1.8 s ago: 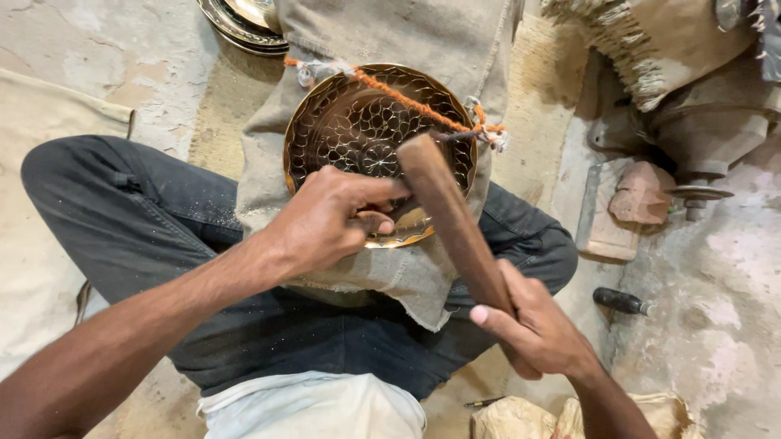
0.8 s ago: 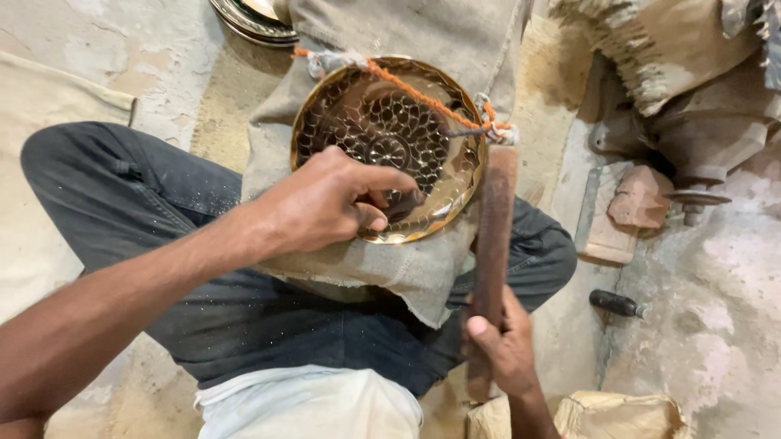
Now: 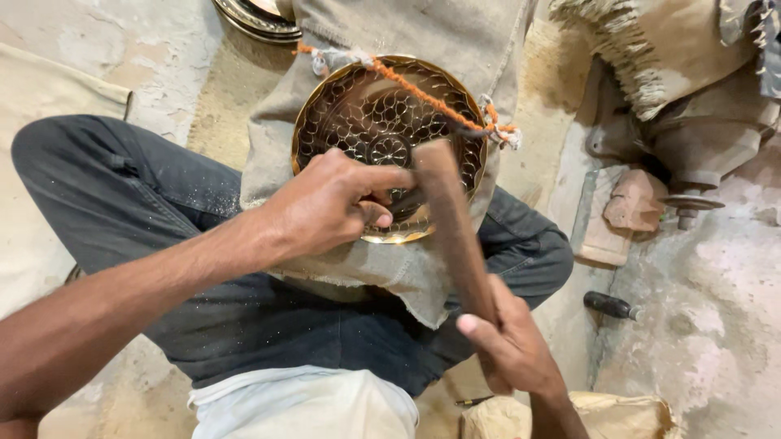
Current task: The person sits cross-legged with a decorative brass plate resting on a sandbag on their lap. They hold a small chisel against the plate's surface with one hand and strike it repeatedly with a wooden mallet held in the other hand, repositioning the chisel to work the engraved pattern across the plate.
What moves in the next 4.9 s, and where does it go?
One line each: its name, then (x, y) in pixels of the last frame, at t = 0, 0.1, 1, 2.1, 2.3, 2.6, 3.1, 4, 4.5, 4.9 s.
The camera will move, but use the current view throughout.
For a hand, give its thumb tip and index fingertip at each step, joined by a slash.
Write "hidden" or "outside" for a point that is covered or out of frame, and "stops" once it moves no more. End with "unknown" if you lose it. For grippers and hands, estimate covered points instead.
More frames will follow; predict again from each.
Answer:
wooden mallet stick: (463, 259) (509, 242) (473, 265) (480, 268) (490, 270) (460, 280) (484, 287) (492, 285) (443, 305) (509, 113)
small dark metal chisel: (405, 202) (408, 201) (407, 201) (397, 201) (400, 200) (400, 202) (402, 202) (397, 204) (396, 220) (360, 153)
left hand: (389, 213)/(419, 177) (388, 212)/(420, 178) (367, 205)/(415, 181) (382, 213)/(409, 180) (382, 214)/(409, 179) (382, 212)/(411, 178) (380, 212)/(414, 181) (371, 214)/(408, 187) (375, 220)/(417, 206) (352, 181)/(386, 136)
right hand: (472, 313)/(470, 295) (472, 312)/(472, 291) (460, 324)/(461, 293) (460, 328)/(458, 300) (465, 327)/(461, 305) (468, 332)/(461, 309) (465, 332)/(461, 305) (457, 344)/(452, 322) (437, 366)/(437, 332) (444, 220)/(491, 182)

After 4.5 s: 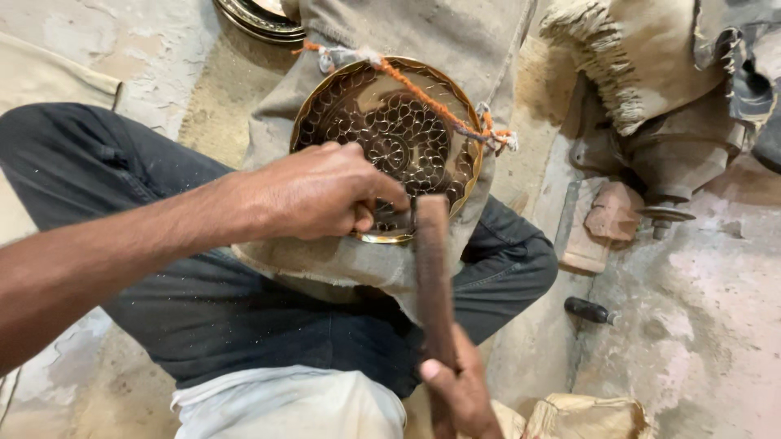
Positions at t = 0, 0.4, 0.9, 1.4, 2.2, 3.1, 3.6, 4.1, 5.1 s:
wooden mallet stick: (434, 305) (507, 115) (561, 118) (477, 219) (546, 203) (522, 205) (451, 213) (478, 195) (529, 187)
small dark metal chisel: (393, 217) (361, 147) (394, 189) (403, 204) (399, 195) (397, 195) (396, 195) (402, 195) (401, 192)
left hand: (373, 216)/(414, 204) (352, 175)/(388, 131) (383, 216)/(415, 171) (388, 221)/(420, 188) (387, 215)/(411, 175) (383, 212)/(411, 174) (381, 210)/(410, 172) (391, 214)/(413, 173) (392, 209)/(411, 169)
right hand: (429, 366)/(428, 333) (440, 218)/(487, 182) (499, 206)/(520, 175) (465, 285)/(484, 248) (485, 263)/(508, 237) (478, 273)/(503, 231) (464, 284)/(472, 245) (471, 264)/(497, 222) (484, 259)/(500, 231)

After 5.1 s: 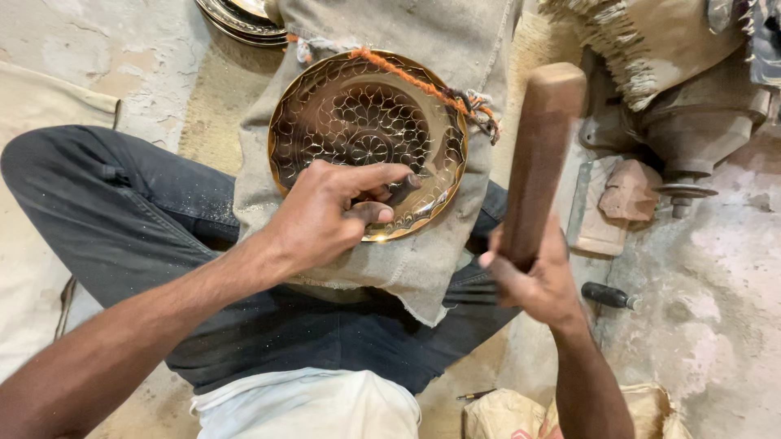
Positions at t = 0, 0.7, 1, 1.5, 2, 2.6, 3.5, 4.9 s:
wooden mallet stick: (535, 177) (475, 196) (457, 203) (571, 171) (463, 185) (472, 193) (457, 201) (473, 174)
right hand: (491, 253)/(507, 224) (483, 268)/(492, 223) (490, 277)/(486, 231) (506, 238)/(537, 210) (491, 258)/(491, 219) (488, 266)/(487, 220) (491, 273)/(489, 228) (498, 249)/(508, 212)

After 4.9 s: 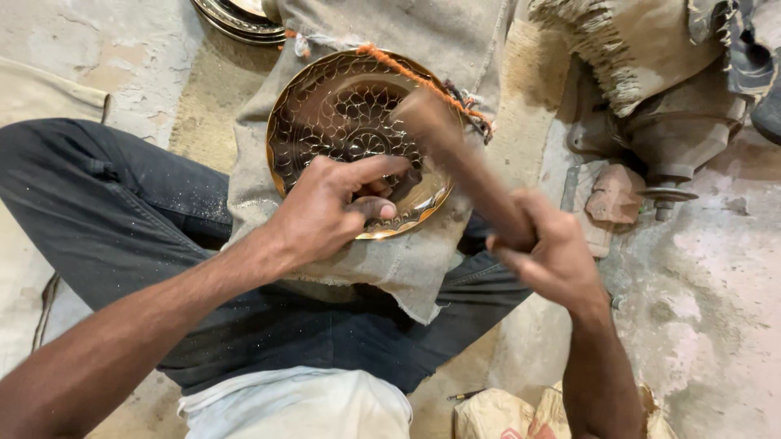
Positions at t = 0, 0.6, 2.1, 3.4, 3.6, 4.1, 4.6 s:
wooden mallet stick: (466, 173) (447, 185) (495, 178) (483, 272) (454, 271) (435, 286) (471, 280)
small dark metal chisel: (403, 187) (401, 191) (371, 197) stops
left hand: (392, 207)/(409, 168) (391, 207)/(410, 169) (353, 217)/(387, 179) (343, 207)/(379, 176) (342, 207)/(379, 177) (344, 206)/(383, 175) (341, 208)/(385, 181)
right hand: (490, 248)/(500, 211) (489, 261)/(484, 216) (447, 253)/(484, 228) (474, 319)/(465, 297) (448, 320)/(446, 295) (425, 332)/(427, 311) (443, 331)/(442, 312)

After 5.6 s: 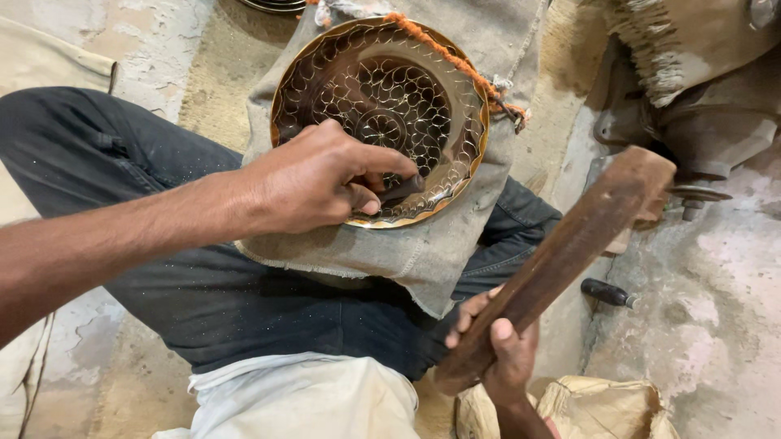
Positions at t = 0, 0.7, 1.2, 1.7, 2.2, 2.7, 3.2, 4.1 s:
wooden mallet stick: (555, 266) (467, 279) (507, 277) (514, 260) (542, 240) (491, 270) (519, 252) (529, 246)
right hand: (508, 323)/(498, 293) (455, 332)/(458, 307) (468, 331)/(471, 303) (491, 315)/(488, 292) (514, 303)/(507, 280) (468, 318)/(471, 295) (494, 311)/(489, 285) (513, 301)/(504, 275)

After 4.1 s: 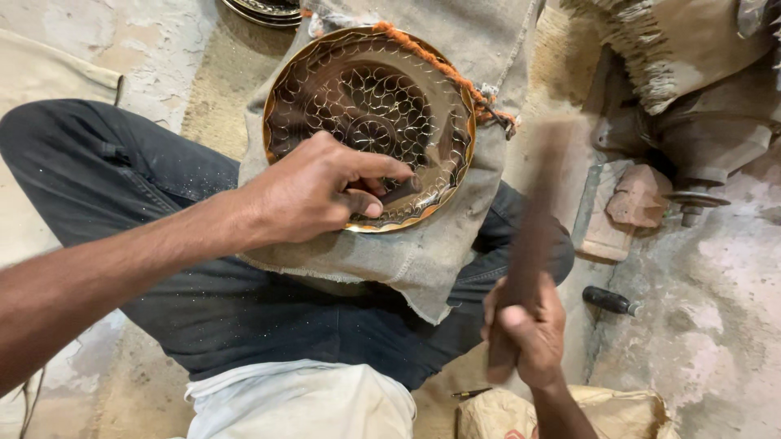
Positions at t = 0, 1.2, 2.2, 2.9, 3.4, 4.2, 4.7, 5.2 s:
wooden mallet stick: (530, 250) (535, 222) (546, 215) (506, 219) (472, 204) (475, 213) (518, 215) (546, 214)
right hand: (514, 307)/(505, 281) (503, 298)/(498, 273) (486, 280)/(523, 233) (491, 281)/(512, 236) (499, 269)/(501, 232) (499, 276)/(501, 235) (493, 272)/(517, 243) (498, 275)/(515, 236)

